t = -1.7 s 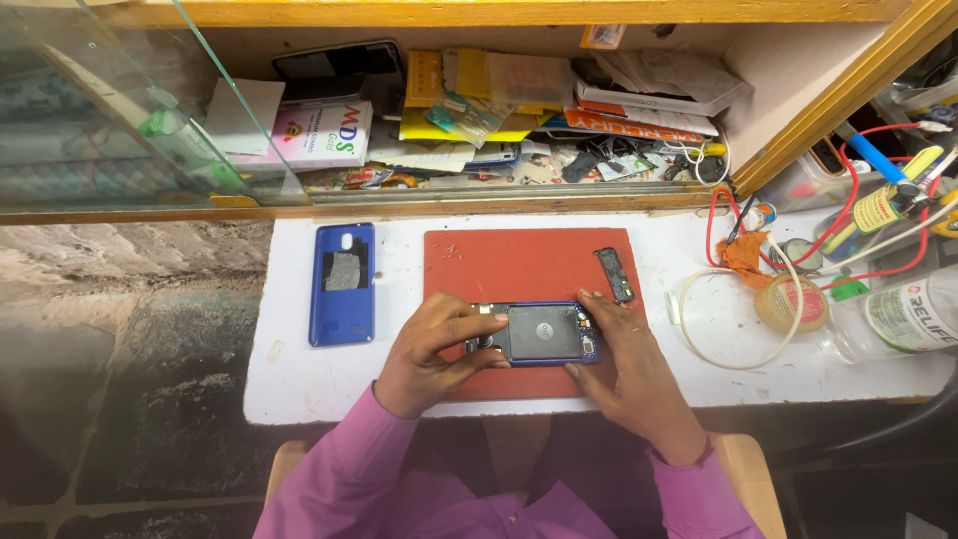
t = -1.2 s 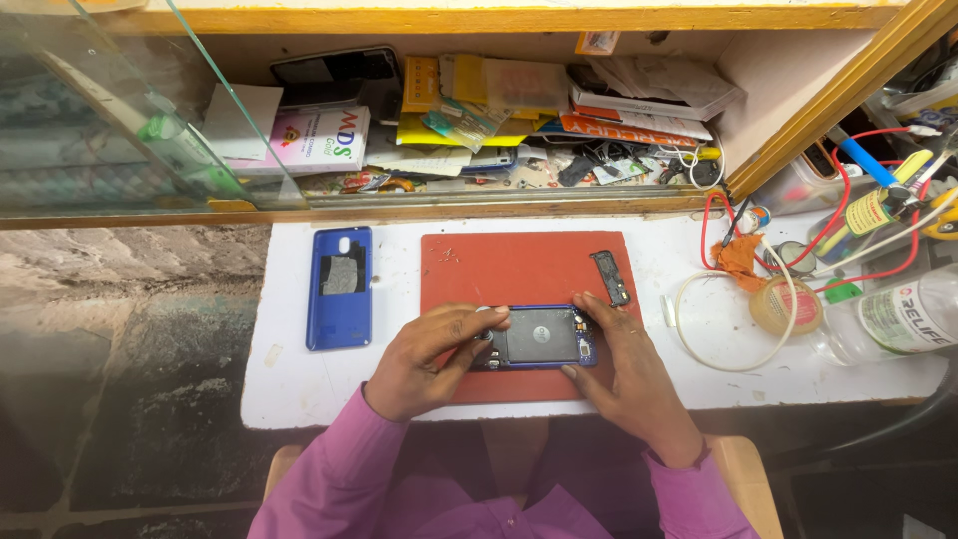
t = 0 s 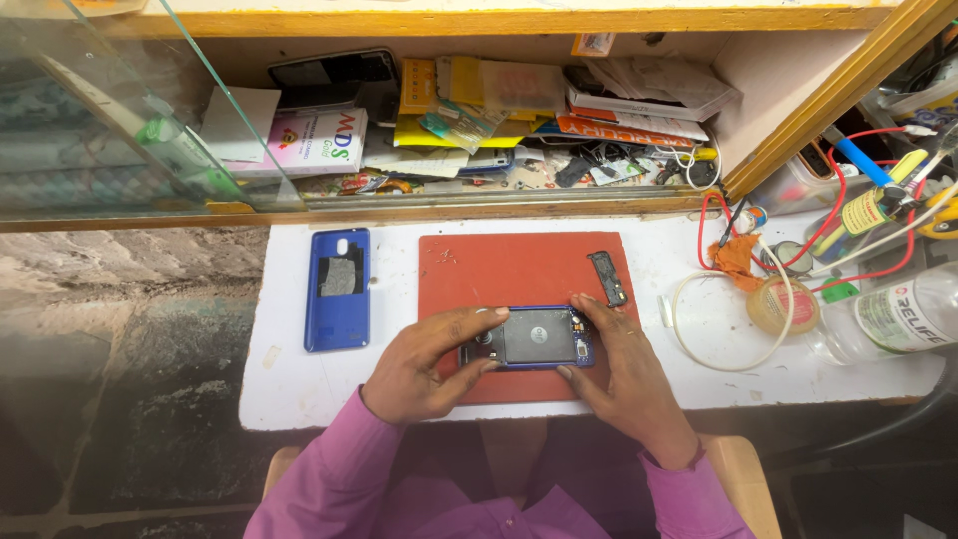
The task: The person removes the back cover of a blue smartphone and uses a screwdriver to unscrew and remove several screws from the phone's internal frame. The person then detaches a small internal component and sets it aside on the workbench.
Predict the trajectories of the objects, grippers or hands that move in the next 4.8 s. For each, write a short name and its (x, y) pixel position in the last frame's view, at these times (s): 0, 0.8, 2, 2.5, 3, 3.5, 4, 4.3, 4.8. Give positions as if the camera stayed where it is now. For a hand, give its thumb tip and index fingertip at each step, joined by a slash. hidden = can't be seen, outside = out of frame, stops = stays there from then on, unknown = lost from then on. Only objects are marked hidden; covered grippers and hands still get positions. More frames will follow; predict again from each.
small silver precision screwdriver: hidden hidden (639, 331) (635, 328) (532, 286) (520, 288) (486, 277) stops
left hand: (487, 368)/(498, 316) (485, 335)/(484, 299) (478, 363)/(473, 358) (466, 316)/(462, 306) (455, 279)/(451, 277) (454, 278)/(447, 275) (471, 378)/(450, 297) (473, 376)/(444, 301) (471, 378)/(439, 304)
right hand: (563, 367)/(581, 296) (562, 367)/(584, 298) (621, 340)/(644, 305) (614, 337)/(670, 286) (521, 298)/(540, 242) (507, 302)/(514, 246) (472, 287)/(474, 273) (475, 279)/(486, 269) (468, 290)/(476, 257)

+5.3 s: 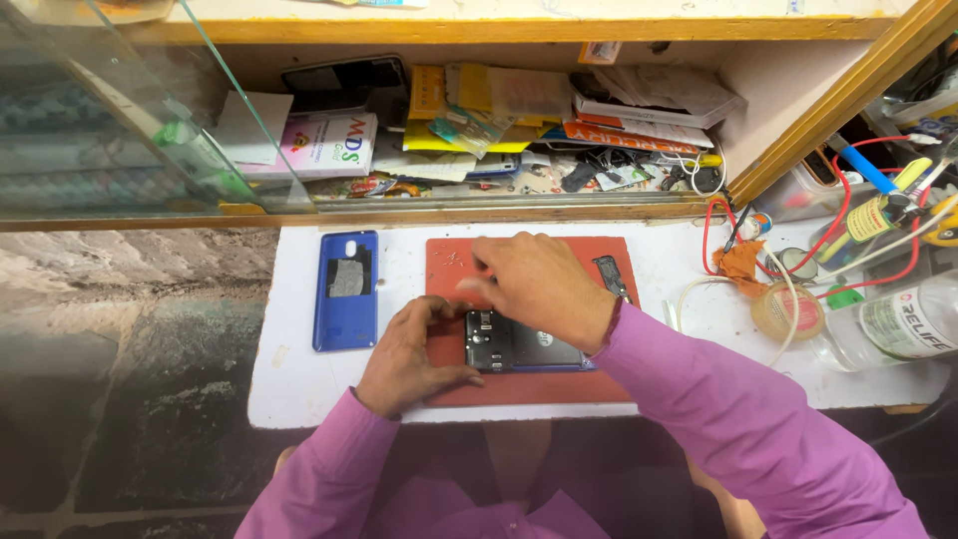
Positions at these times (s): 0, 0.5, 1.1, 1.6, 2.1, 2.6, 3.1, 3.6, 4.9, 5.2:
small silver precision screwdriver: (504, 290) (516, 299) (627, 301) (632, 305) (625, 334) (523, 362) (507, 359) hidden hidden hidden
left hand: (479, 384)/(449, 308) (472, 340)/(464, 301) (489, 309)/(484, 308) (493, 307)/(489, 302) (457, 264)/(457, 265) (434, 310)/(433, 305) (426, 329)/(427, 323) stops
right hand: (473, 297)/(485, 266) (518, 310)/(509, 292) (622, 312)/(634, 292) (629, 313)/(644, 294) (614, 340)/(641, 309) (520, 375)/(529, 343) (504, 373)/(504, 341) (450, 361)/(451, 343) (445, 361)/(450, 329) (448, 367)/(444, 337)

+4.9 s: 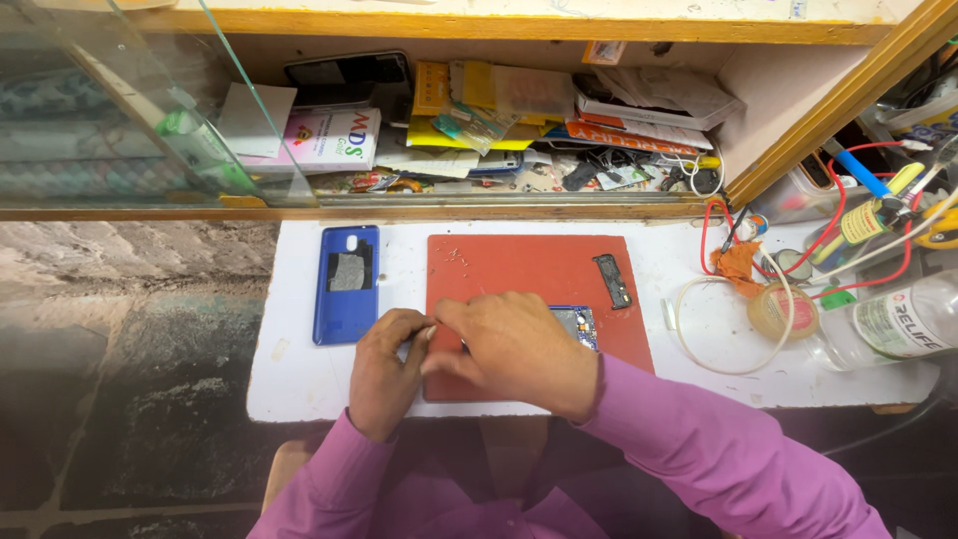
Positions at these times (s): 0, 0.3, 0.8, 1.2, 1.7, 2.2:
right hand: (446, 357)/(451, 325) (450, 362)/(445, 332) (453, 352)/(453, 338) (451, 358)/(439, 334) (448, 358)/(464, 328) (511, 363)/(501, 348)

